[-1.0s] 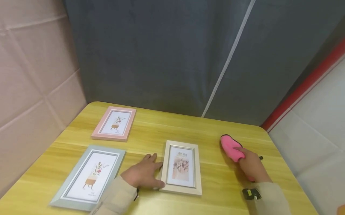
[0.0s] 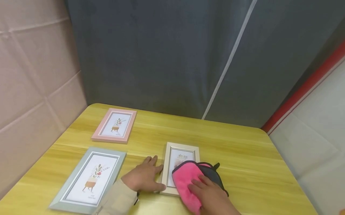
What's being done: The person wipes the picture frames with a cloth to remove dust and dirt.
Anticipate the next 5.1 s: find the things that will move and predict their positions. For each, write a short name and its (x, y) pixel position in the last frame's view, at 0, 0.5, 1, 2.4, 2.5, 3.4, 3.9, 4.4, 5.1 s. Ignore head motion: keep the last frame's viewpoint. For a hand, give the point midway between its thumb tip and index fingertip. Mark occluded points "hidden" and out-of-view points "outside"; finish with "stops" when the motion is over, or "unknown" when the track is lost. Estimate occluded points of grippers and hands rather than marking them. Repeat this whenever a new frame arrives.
pink and grey cleaning cloth: (198, 182) (194, 169) (191, 155) (190, 164) (191, 160) (192, 175) (193, 177) (190, 155) (191, 166)
right hand: (194, 200) (190, 181) (189, 164) (189, 175) (188, 171) (190, 186) (188, 188) (188, 164) (193, 173)

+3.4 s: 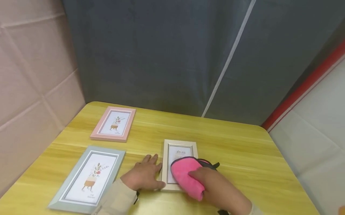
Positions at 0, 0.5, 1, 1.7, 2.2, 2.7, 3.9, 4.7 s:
pink and grey cleaning cloth: (192, 174) (193, 176) (190, 154) (191, 164) (193, 178) (190, 160) (208, 147) (202, 150)
right hand: (190, 184) (188, 186) (188, 162) (193, 172) (190, 194) (190, 170) (210, 147) (194, 156)

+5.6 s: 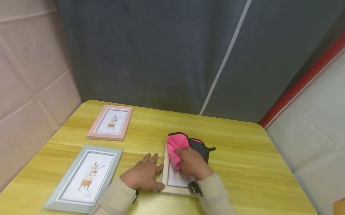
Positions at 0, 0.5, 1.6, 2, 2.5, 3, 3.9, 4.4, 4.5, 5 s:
pink and grey cleaning cloth: (185, 150) (185, 147) (194, 149) (185, 150) (199, 149) (201, 150) (184, 151) (195, 149) (201, 148) (197, 150)
right hand: (176, 159) (182, 154) (185, 162) (176, 160) (196, 157) (197, 161) (176, 161) (193, 159) (197, 158) (190, 162)

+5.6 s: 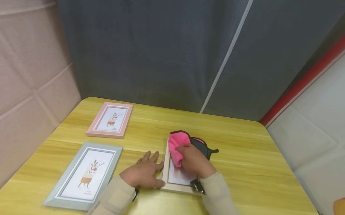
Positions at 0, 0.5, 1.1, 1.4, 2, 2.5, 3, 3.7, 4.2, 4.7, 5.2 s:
pink and grey cleaning cloth: (187, 148) (186, 146) (179, 174) (180, 176) (180, 167) (180, 152) (181, 150) (179, 176) (179, 172) (179, 157) (180, 151)
right hand: (178, 158) (178, 155) (170, 186) (168, 191) (169, 179) (170, 161) (169, 156) (170, 187) (165, 179) (166, 163) (169, 159)

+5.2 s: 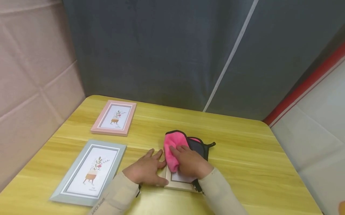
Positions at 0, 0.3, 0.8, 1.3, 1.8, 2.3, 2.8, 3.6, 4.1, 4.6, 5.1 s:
pink and grey cleaning cloth: (183, 149) (183, 153) (182, 176) (183, 170) (183, 153) (183, 147) (183, 149) (182, 172) (182, 155) (183, 148) (185, 150)
right hand: (173, 157) (173, 161) (174, 191) (174, 185) (173, 165) (172, 152) (174, 155) (172, 184) (172, 168) (172, 152) (182, 154)

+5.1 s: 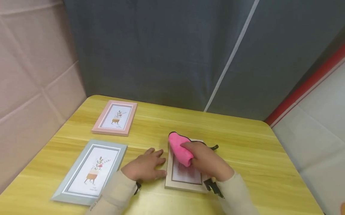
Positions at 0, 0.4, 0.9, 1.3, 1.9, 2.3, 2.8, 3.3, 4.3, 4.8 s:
pink and grey cleaning cloth: (186, 150) (186, 170) (186, 174) (189, 174) (183, 169) (189, 169) (198, 168) (189, 165) (185, 168) (186, 168)
left hand: (166, 169) (165, 161) (168, 160) (169, 160) (164, 155) stops
right hand: (183, 154) (179, 180) (173, 189) (178, 190) (173, 180) (181, 183) (193, 182) (186, 176) (173, 179) (173, 179)

